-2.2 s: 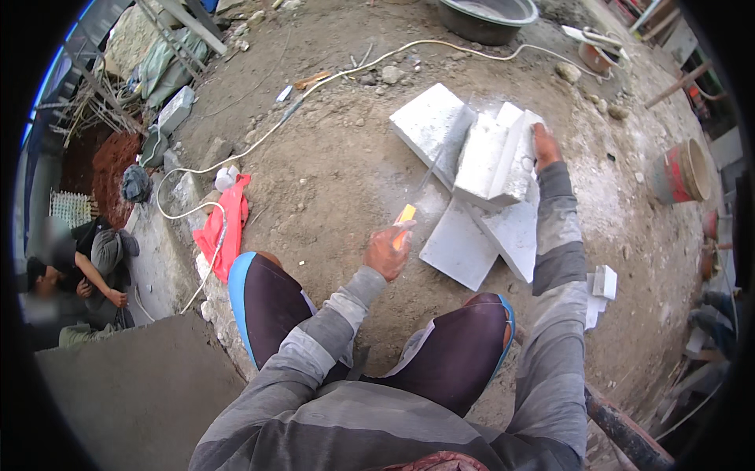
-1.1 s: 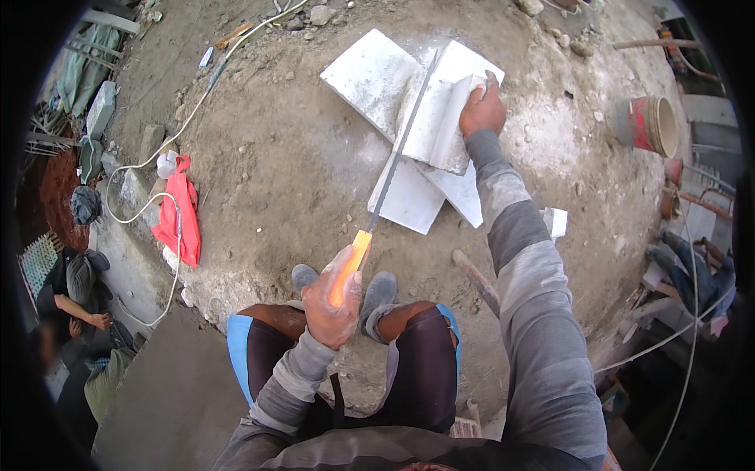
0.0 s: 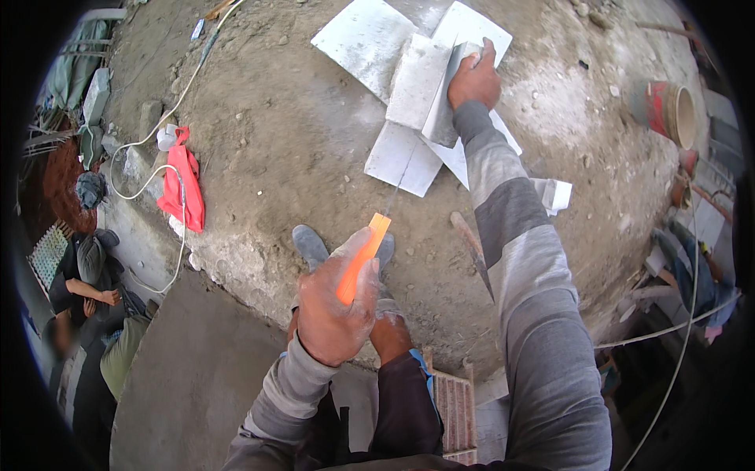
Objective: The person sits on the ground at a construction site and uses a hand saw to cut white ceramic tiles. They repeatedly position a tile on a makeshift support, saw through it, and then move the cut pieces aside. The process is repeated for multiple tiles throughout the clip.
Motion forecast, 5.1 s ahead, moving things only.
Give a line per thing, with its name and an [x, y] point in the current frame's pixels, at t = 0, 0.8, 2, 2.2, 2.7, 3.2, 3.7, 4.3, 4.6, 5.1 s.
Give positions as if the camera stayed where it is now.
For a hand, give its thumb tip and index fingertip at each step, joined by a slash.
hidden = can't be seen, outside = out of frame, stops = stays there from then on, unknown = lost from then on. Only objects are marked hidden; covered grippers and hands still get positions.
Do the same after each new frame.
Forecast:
hand saw with orange handle: [398, 188] [350, 267] [349, 204] [344, 192] [372, 137] [397, 127] [404, 132] [403, 135] stops
white notched block: [432, 89] [429, 89] [428, 85] [426, 83] [429, 83] [415, 73] stops
left hand: [370, 268]/[365, 239] [325, 376]/[313, 356] [313, 321]/[302, 299] [306, 312]/[293, 289] [333, 235]/[323, 211] [355, 200]/[349, 180] [360, 204]/[355, 184] [357, 204]/[355, 185] [368, 211]/[361, 191] [365, 209]/[360, 190]
right hand: [471, 57]/[488, 43] [451, 70]/[491, 46] [452, 65]/[476, 52] [451, 63]/[472, 54] [466, 69]/[473, 60] [460, 56]/[466, 52] stops

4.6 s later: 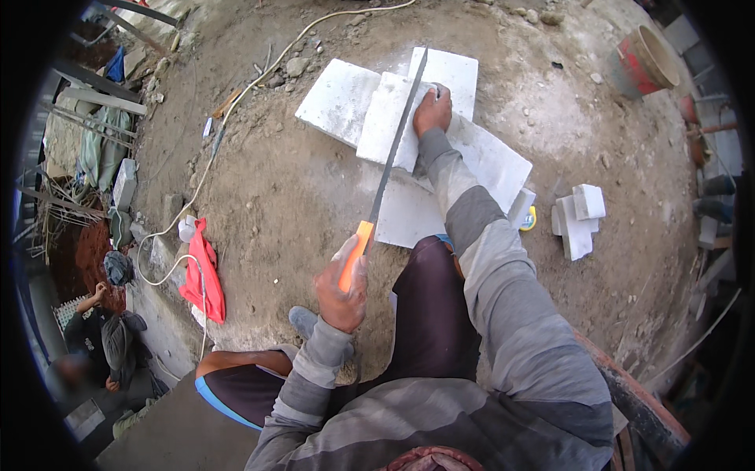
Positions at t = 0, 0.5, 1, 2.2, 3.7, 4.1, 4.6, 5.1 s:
hand saw with orange handle: [386, 172] [386, 168] [382, 193] [386, 174] [385, 182] [382, 189] [383, 182] [385, 181]
left hand: [364, 258]/[354, 237] [361, 257]/[352, 237] [360, 283]/[351, 263] [363, 264]/[360, 247] [364, 264]/[358, 246] [363, 276]/[358, 259] [368, 270]/[362, 252] [364, 264]/[361, 247]

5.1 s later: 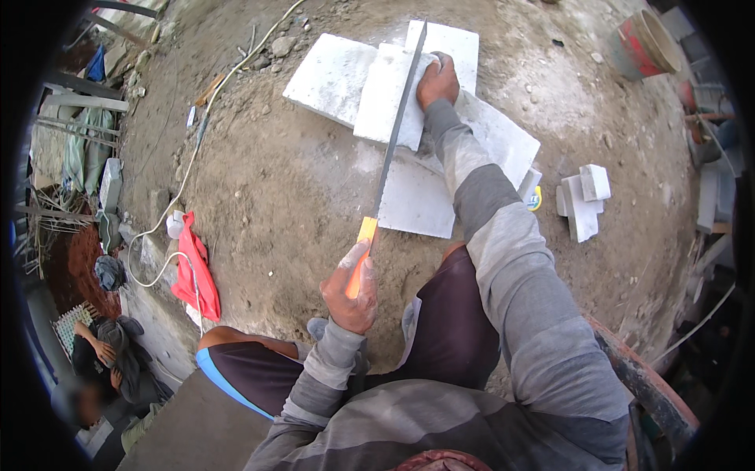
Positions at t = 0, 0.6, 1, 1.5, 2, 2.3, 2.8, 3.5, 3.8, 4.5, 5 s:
hand saw with orange handle: [388, 160] [397, 131] [395, 140] [381, 140] [376, 172] [378, 188] [389, 154] [390, 147] [385, 167] [389, 162] [391, 141]
white notched block: [392, 97] [391, 94] [376, 95] [363, 93] [379, 98] [388, 96] stops
left hand: [367, 255]/[363, 235] [367, 229]/[350, 202] [354, 251]/[342, 216] [372, 245]/[365, 219] [354, 275]/[352, 254] [353, 290]/[349, 271] [361, 264]/[361, 248] [363, 254]/[363, 238] [356, 273]/[357, 258] [358, 261]/[359, 244] [366, 231]/[367, 215]
right hand: [433, 61]/[437, 55] [430, 61]/[433, 56] [411, 66]/[419, 60] [408, 62]/[414, 55] [414, 63]/[423, 58] [429, 60]/[436, 55] stops

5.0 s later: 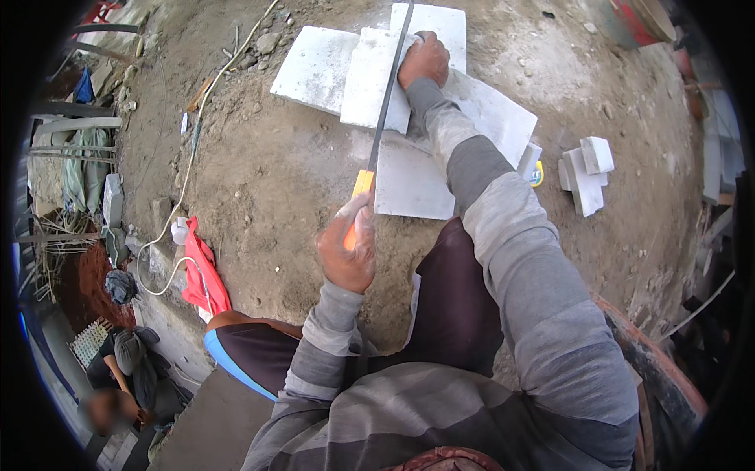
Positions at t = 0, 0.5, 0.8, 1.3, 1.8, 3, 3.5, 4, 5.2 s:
hand saw with orange handle: [380, 127] [371, 183] [372, 181] [379, 144] [376, 137] [379, 125] [368, 154] [371, 154] [374, 161]
left hand: [363, 223]/[363, 206] [355, 279]/[354, 266] [356, 277]/[352, 263] [363, 243]/[363, 231] [357, 239]/[358, 225] [346, 203]/[344, 185] [343, 253]/[343, 238] [358, 243]/[358, 230] [354, 254]/[354, 243]

